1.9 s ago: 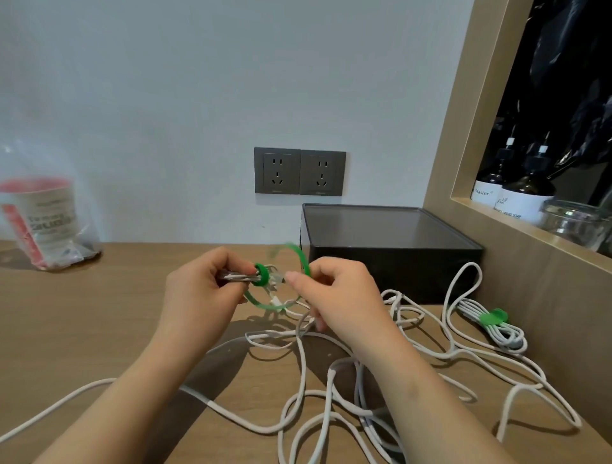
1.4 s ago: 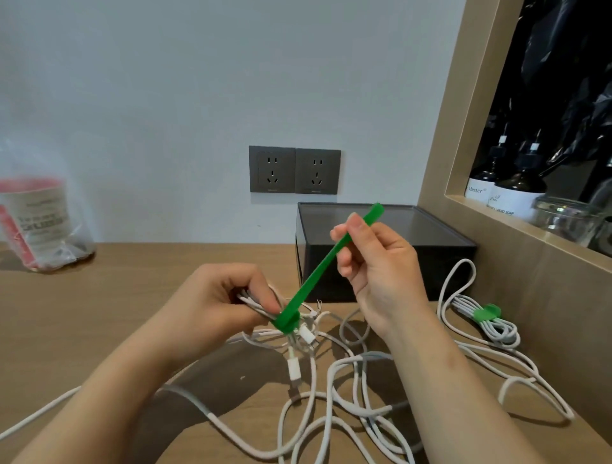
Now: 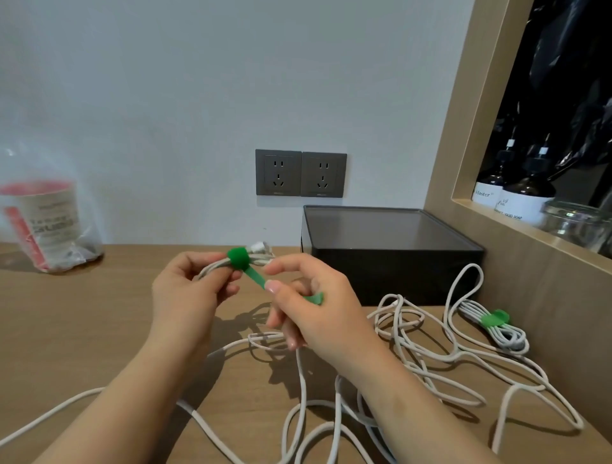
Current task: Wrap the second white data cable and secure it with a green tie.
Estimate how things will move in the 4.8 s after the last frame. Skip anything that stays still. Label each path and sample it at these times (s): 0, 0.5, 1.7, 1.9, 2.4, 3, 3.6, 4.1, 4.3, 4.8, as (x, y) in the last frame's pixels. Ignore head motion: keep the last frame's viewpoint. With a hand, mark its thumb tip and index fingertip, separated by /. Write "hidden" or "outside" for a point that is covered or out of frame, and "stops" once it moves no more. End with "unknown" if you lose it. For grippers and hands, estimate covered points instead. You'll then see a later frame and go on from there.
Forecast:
coiled white cable with green tie: (240, 258) (289, 303) (290, 315) (256, 250) (277, 287) (289, 289) (262, 259) (264, 257) (265, 258) (263, 266)
left hand: (230, 264)/(226, 257) (284, 307)/(282, 296) (276, 340)/(261, 307) (259, 260)/(236, 249) (268, 290)/(272, 289) (275, 297)/(276, 290) (250, 267)/(244, 264) (248, 267)/(243, 263) (250, 271)/(243, 268) (250, 273)/(249, 268)
right hand: (267, 282)/(258, 277) (347, 229)/(326, 233) (318, 250)/(315, 267) (280, 274)/(270, 291) (293, 260)/(281, 285) (323, 244)/(272, 280) (315, 251)/(260, 276) (290, 273)/(266, 271) (274, 285)/(266, 272) (282, 297)/(254, 287)

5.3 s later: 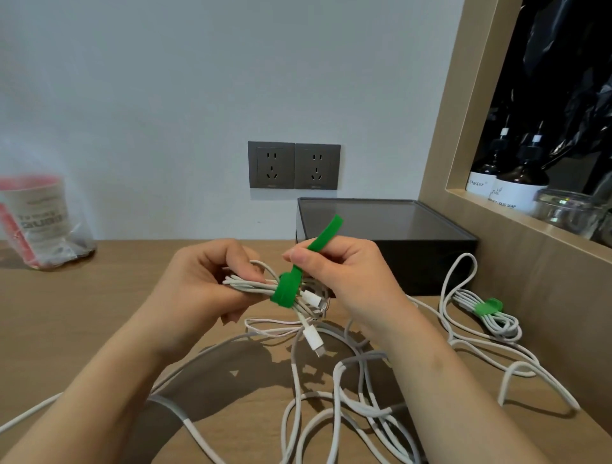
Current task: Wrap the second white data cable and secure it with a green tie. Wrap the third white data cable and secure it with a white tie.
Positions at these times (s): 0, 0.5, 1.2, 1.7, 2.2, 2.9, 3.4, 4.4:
coiled white cable with green tie: (285, 291) (249, 243) (272, 265) (284, 269) (374, 271) (470, 305) (457, 315) (457, 315)
long loose white data cable: (359, 359) (359, 359) (359, 359) (359, 359) (359, 359) (359, 359) (359, 359) (382, 318)
left hand: (289, 315)/(262, 295) (238, 255)/(221, 252) (259, 277)/(257, 278) (281, 280)/(273, 279) (324, 318)/(319, 266) (327, 343)/(335, 319) (260, 332)/(280, 318) (336, 361)/(334, 335)
right hand: (288, 253)/(281, 254) (271, 268)/(258, 270) (284, 257)/(271, 285) (282, 259)/(286, 253) (370, 266)/(380, 238) (460, 297)/(449, 275) (415, 460)/(406, 394) (387, 342)/(386, 327)

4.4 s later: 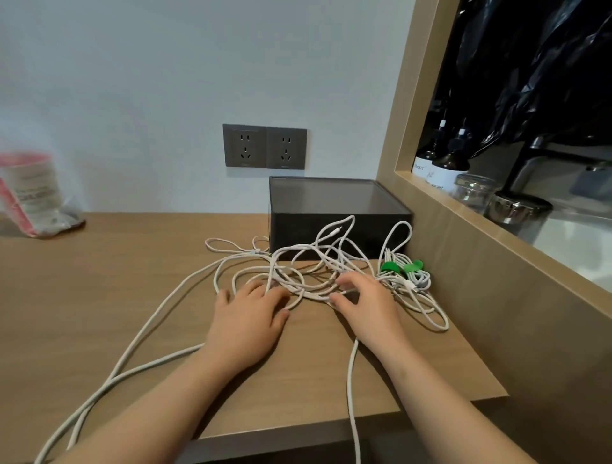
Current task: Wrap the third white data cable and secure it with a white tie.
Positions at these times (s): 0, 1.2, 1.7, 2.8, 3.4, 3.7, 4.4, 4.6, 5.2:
long loose white data cable: (320, 270) (327, 261) (281, 233) (273, 216) (271, 219) (253, 209) (232, 224) (225, 226) (205, 238)
left hand: (291, 304)/(292, 287) (302, 243)/(310, 250) (268, 147)/(280, 145) (256, 225)/(254, 234) (263, 237)/(269, 247) (242, 224)/(252, 233) (241, 208)/(246, 211) (211, 199)/(227, 205) (182, 196)/(185, 201)
right hand: (331, 290)/(331, 280) (344, 260)/(351, 284) (300, 240)/(298, 236) (311, 223)/(311, 194) (308, 204)/(309, 228) (294, 217)/(286, 232) (242, 245)/(236, 239) (254, 242)/(255, 251) (336, 215)/(338, 225)

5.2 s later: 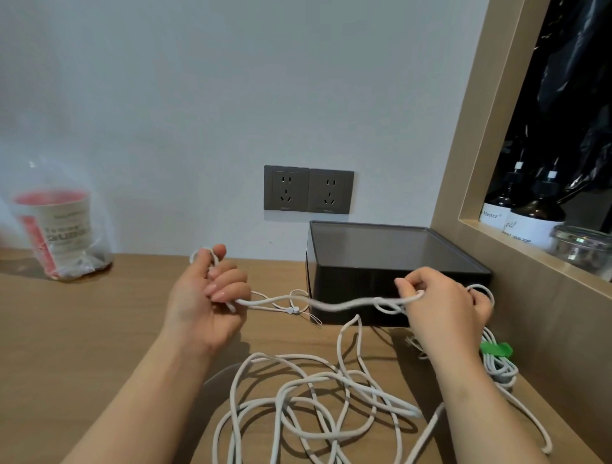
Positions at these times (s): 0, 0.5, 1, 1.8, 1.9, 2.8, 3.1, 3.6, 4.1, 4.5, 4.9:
long loose white data cable: (239, 298) (231, 292) (223, 288) (281, 280) (271, 280) (232, 267) (220, 266) (218, 271) (214, 263) (202, 263) (198, 265)
left hand: (215, 242)/(219, 249) (221, 236)/(247, 246) (216, 242)/(234, 248) (292, 276)/(301, 298) (282, 269)/(291, 288) (245, 253)/(255, 268) (240, 244)/(251, 255) (233, 240)/(243, 248) (226, 253)/(238, 263) (216, 254)/(226, 263) (208, 235)/(218, 240)
right hand: (398, 271)/(400, 285) (460, 255)/(448, 217) (342, 285)/(345, 295) (330, 284)/(338, 291) (339, 283)/(344, 296) (421, 257)/(409, 252) (351, 282)/(339, 276) (335, 297)/(324, 303) (399, 259)/(393, 263) (442, 240)/(444, 257) (339, 338)/(337, 321)

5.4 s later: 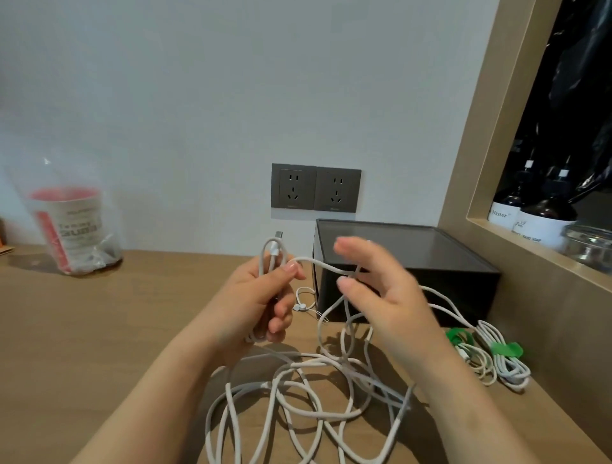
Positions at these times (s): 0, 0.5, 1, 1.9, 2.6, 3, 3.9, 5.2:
long loose white data cable: (273, 277) (237, 261) (260, 273) (278, 291) (274, 300) (256, 286) (235, 275) (240, 273)
left hand: (297, 267)/(302, 280) (262, 240)/(269, 256) (288, 255)/(293, 270) (282, 253)/(301, 271) (294, 251)/(305, 261) (307, 264)/(276, 250) (237, 239)/(240, 247) (259, 245)/(263, 235)
right hand: (333, 276)/(324, 246) (385, 282)/(383, 305) (323, 281)/(320, 298) (343, 274)/(336, 273) (331, 282)/(328, 282) (309, 299)/(295, 290) (321, 292)/(330, 308) (310, 327)/(324, 341)

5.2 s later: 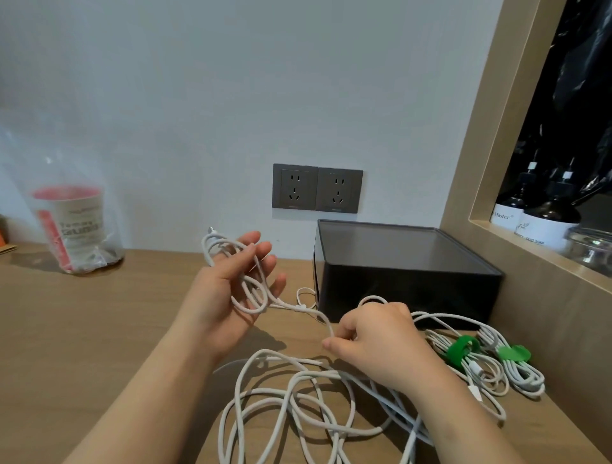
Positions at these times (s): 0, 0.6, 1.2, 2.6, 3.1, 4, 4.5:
long loose white data cable: (240, 274) (244, 272) (240, 274) (301, 305) (299, 297) (258, 288) (241, 282)
left hand: (259, 245)/(263, 235) (263, 241)/(269, 243) (247, 234)/(260, 248) (311, 281)/(340, 313) (326, 297)/(322, 250) (257, 233)/(268, 262) (227, 230)/(246, 255)
right hand: (310, 328)/(324, 342) (300, 324)/(310, 330) (299, 317)/(315, 330) (336, 277)/(338, 282) (330, 282)/(330, 287) (348, 274)/(346, 282) (364, 267)/(358, 259)

